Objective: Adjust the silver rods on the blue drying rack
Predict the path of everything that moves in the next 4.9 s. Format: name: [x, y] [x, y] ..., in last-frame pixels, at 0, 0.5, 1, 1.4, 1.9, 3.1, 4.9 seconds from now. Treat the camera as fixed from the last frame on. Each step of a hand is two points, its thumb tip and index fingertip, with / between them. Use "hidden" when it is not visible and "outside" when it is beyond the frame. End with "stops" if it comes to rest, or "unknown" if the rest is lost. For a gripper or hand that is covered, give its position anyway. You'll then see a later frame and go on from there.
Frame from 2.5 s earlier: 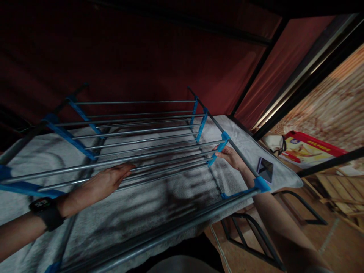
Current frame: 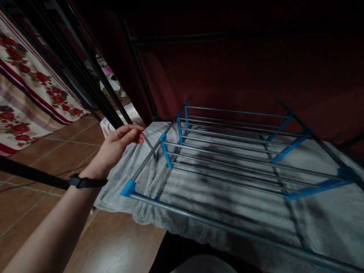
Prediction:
blue and silver drying rack: [227, 158] [226, 160] [225, 159] [224, 160] [224, 160] [225, 162] [217, 163]
left hand: [143, 135]/[149, 134] [170, 168]/[171, 158] [173, 165]/[174, 163] [174, 163]/[175, 159] [174, 163]/[175, 158] [173, 169]/[175, 161] [174, 167]/[174, 160]

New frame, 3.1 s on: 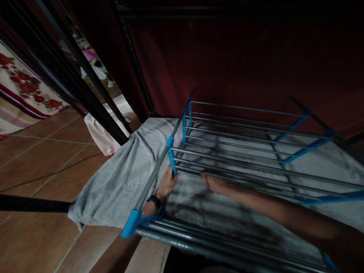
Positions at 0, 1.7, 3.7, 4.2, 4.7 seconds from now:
blue and silver drying rack: [233, 164] [224, 165] hidden [240, 163] [240, 163]
right hand: [203, 181]/[202, 181] [204, 182]/[202, 178] outside unknown

